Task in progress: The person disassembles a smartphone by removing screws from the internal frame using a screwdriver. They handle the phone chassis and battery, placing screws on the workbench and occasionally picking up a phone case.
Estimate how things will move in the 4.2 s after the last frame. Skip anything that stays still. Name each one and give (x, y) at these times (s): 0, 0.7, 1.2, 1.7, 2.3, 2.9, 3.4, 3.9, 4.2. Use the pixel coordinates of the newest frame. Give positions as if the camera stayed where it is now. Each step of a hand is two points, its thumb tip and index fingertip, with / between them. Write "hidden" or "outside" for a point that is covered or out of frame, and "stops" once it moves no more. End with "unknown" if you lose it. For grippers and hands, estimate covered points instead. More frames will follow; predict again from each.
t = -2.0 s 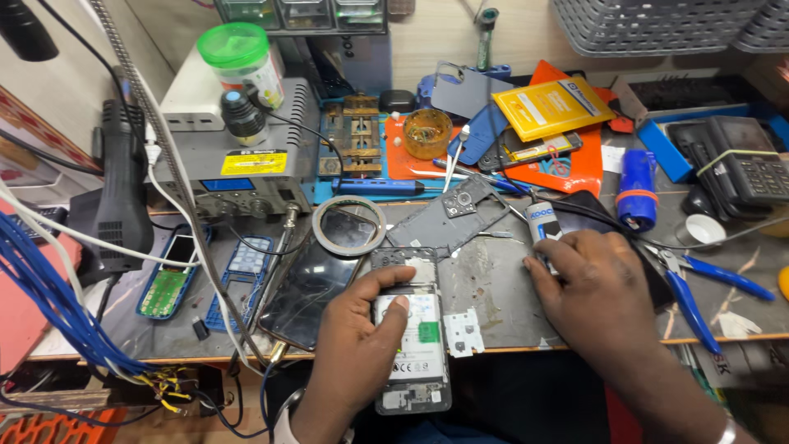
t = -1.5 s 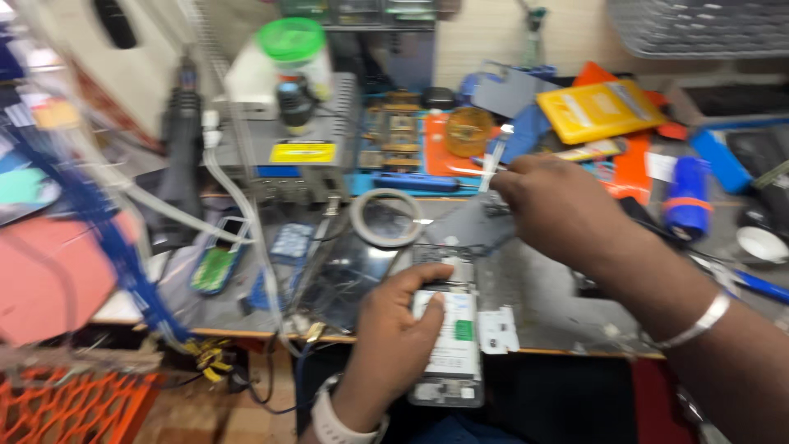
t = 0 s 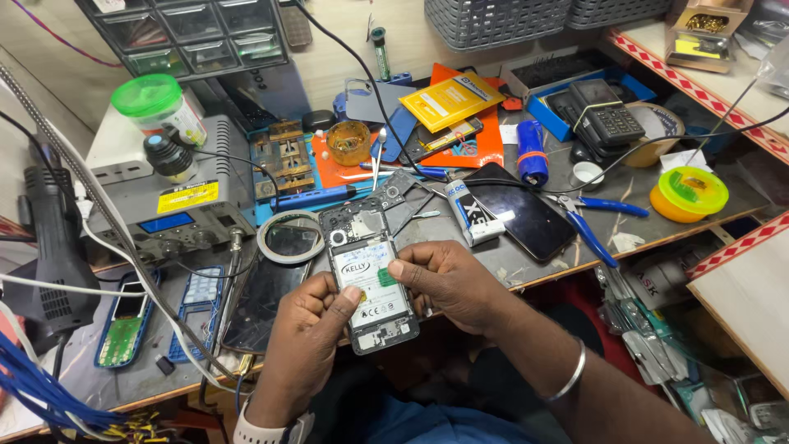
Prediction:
opened smartphone with exposed white battery: (370, 277) (424, 276) (246, 276) (225, 308) (247, 384) (246, 395) (256, 376) (253, 373) (242, 381)
left hand: (358, 288)/(371, 287) (347, 345)/(365, 324) (237, 301)/(244, 276) (219, 335)/(222, 311) (235, 412)/(241, 366) (231, 430)/(244, 382) (242, 405)/(250, 357) (239, 401)/(251, 362) (227, 416)/(232, 367)
right hand: (396, 265)/(386, 279) (445, 280)/(437, 276) (424, 228)/(404, 243) (405, 241)/(390, 265) (407, 244)/(393, 261) (405, 246)/(400, 258) (445, 278)/(436, 279) (478, 361)/(469, 345) (471, 363)/(465, 348)

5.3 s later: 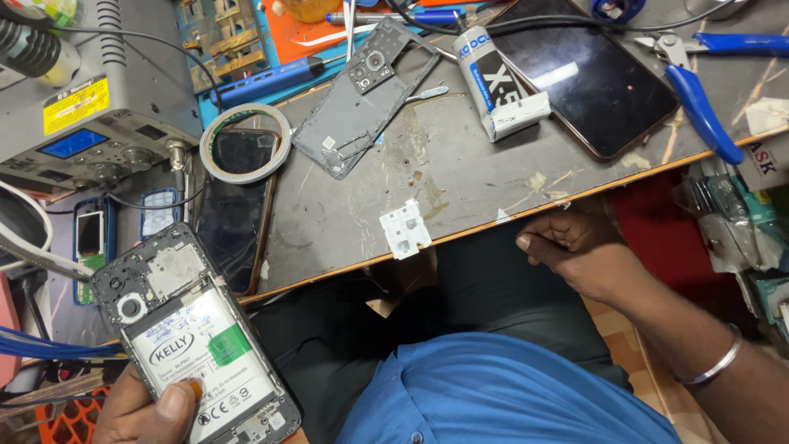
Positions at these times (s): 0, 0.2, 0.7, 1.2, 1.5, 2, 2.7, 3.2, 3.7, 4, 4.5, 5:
opened smartphone with exposed white battery: (194, 348) (196, 343) (168, 306) (144, 273) (250, 309) (253, 352) (332, 328) (334, 306) (332, 307) (339, 318) (353, 326) (347, 327)
silver precision screwdriver: hidden hidden hidden hidden hidden hidden (428, 216) (369, 182) (353, 181) (323, 187) (330, 197) (332, 188)
right hand: (522, 243)/(521, 243) (524, 238)/(521, 239) (532, 252)/(536, 258) (534, 275)/(536, 275) (541, 274)/(541, 267) (568, 335)/(558, 312) (428, 226)/(460, 148) (377, 199)/(375, 140) (339, 213)/(331, 149) (313, 218)/(295, 150) (330, 227)/(302, 164) (340, 212)/(307, 135)

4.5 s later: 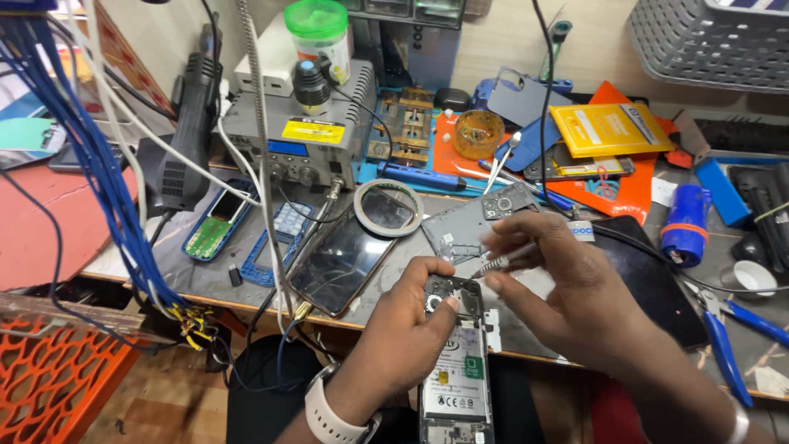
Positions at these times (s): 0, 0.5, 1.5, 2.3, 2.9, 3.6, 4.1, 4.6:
opened smartphone with exposed white battery: (456, 363) (453, 360) (455, 361) (454, 365) (454, 365) (441, 306) (444, 293) (443, 293)
silver precision screwdriver: (510, 258) (520, 253) (507, 257) (486, 260) (493, 252) (566, 224) (539, 218) (518, 247)
left hand: (455, 299)/(450, 269) (456, 300)/(452, 271) (456, 303)/(452, 273) (457, 303)/(454, 274) (458, 305)/(455, 275) (436, 288)/(437, 262) (442, 282)/(448, 265) (455, 283)/(453, 267)
right hand: (493, 277)/(506, 229) (511, 271)/(528, 216) (494, 275)/(508, 226) (473, 273)/(471, 220) (468, 273)/(480, 209) (550, 233)/(583, 192) (530, 225)/(557, 190) (515, 260)/(537, 213)

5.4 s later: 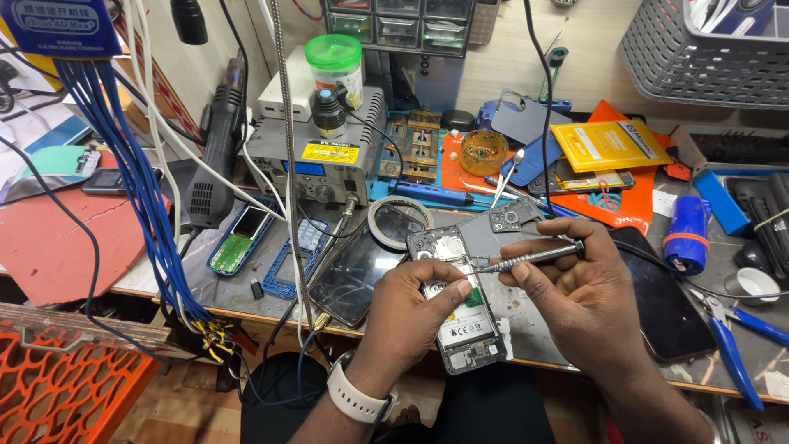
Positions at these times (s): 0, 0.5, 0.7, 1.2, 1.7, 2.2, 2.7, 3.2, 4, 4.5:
silver precision screwdriver: (528, 259) (525, 264) (525, 264) (526, 263) (530, 263) (533, 260) (537, 260) (523, 244) stops
right hand: (523, 271)/(540, 229) (519, 277)/(535, 232) (518, 277)/(536, 233) (520, 277)/(538, 231) (523, 277)/(542, 233) (524, 275)/(544, 229) (529, 273)/(550, 228) (512, 256)/(536, 210) stops

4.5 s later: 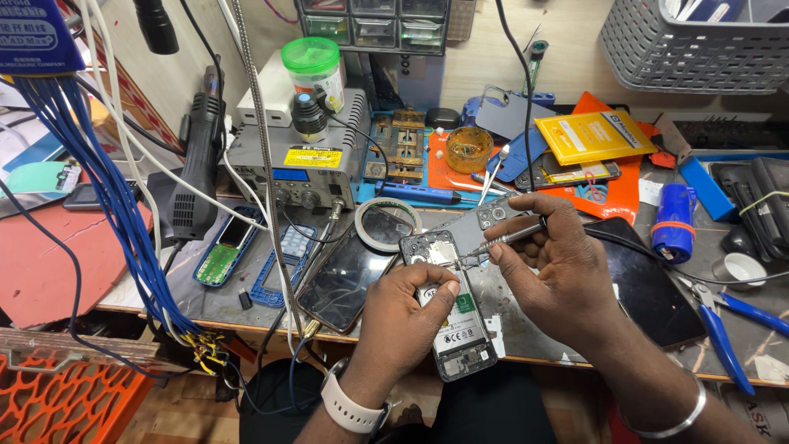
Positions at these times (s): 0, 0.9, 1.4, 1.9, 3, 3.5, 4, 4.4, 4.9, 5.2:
silver precision screwdriver: (503, 241) (498, 241) (500, 240) (538, 228) (546, 261) (529, 272) (533, 274) (489, 257) (467, 257) (462, 258)
left hand: (454, 287)/(453, 284) (454, 291)/(454, 291) (456, 292)/(455, 294) (458, 282)/(455, 285) (459, 293)/(453, 276) (457, 296)/(456, 289) (457, 300)/(453, 284) (443, 293)/(433, 240) stops
right hand: (495, 254)/(515, 207) (482, 254)/(489, 210) (481, 260)/(492, 208) (523, 241)/(548, 195) (542, 268)/(558, 235) (525, 281)/(541, 244) (524, 288)/(546, 244) (484, 275)/(501, 216) (460, 273)/(470, 220) (451, 279)/(456, 228)

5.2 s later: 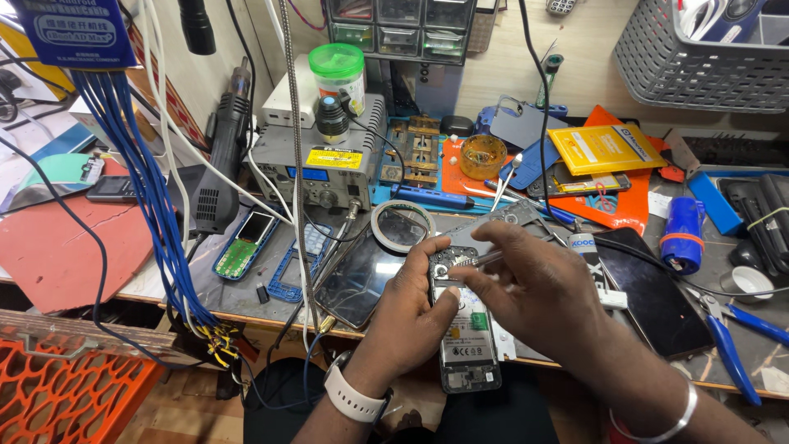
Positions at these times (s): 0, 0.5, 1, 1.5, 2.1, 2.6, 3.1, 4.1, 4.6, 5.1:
opened smartphone with exposed white battery: (465, 319) (462, 324) (463, 322) (439, 280) (434, 281) (446, 287) (445, 290) (451, 295) stops
silver precision screwdriver: (478, 260) (468, 257) (464, 255) (552, 251) (524, 262) (527, 275) (535, 276) (487, 245) (474, 242) (478, 237)
left hand: (454, 292)/(446, 240) (455, 293)/(444, 238) (451, 294)/(445, 239) (442, 286)/(447, 259) (441, 289)/(443, 260) (466, 301)/(463, 290) (466, 307)/(459, 290) (459, 314)/(464, 295) (457, 317)/(462, 292) (459, 307)/(464, 285)
right hand: (467, 280)/(473, 231) (457, 276)/(456, 227) (457, 276)/(457, 225) (543, 258)/(568, 223) (516, 273)/(535, 236) (526, 281)/(539, 244) (522, 289)/(544, 243) (472, 259)/(485, 216) (462, 254)/(470, 217) (482, 243)/(487, 206)

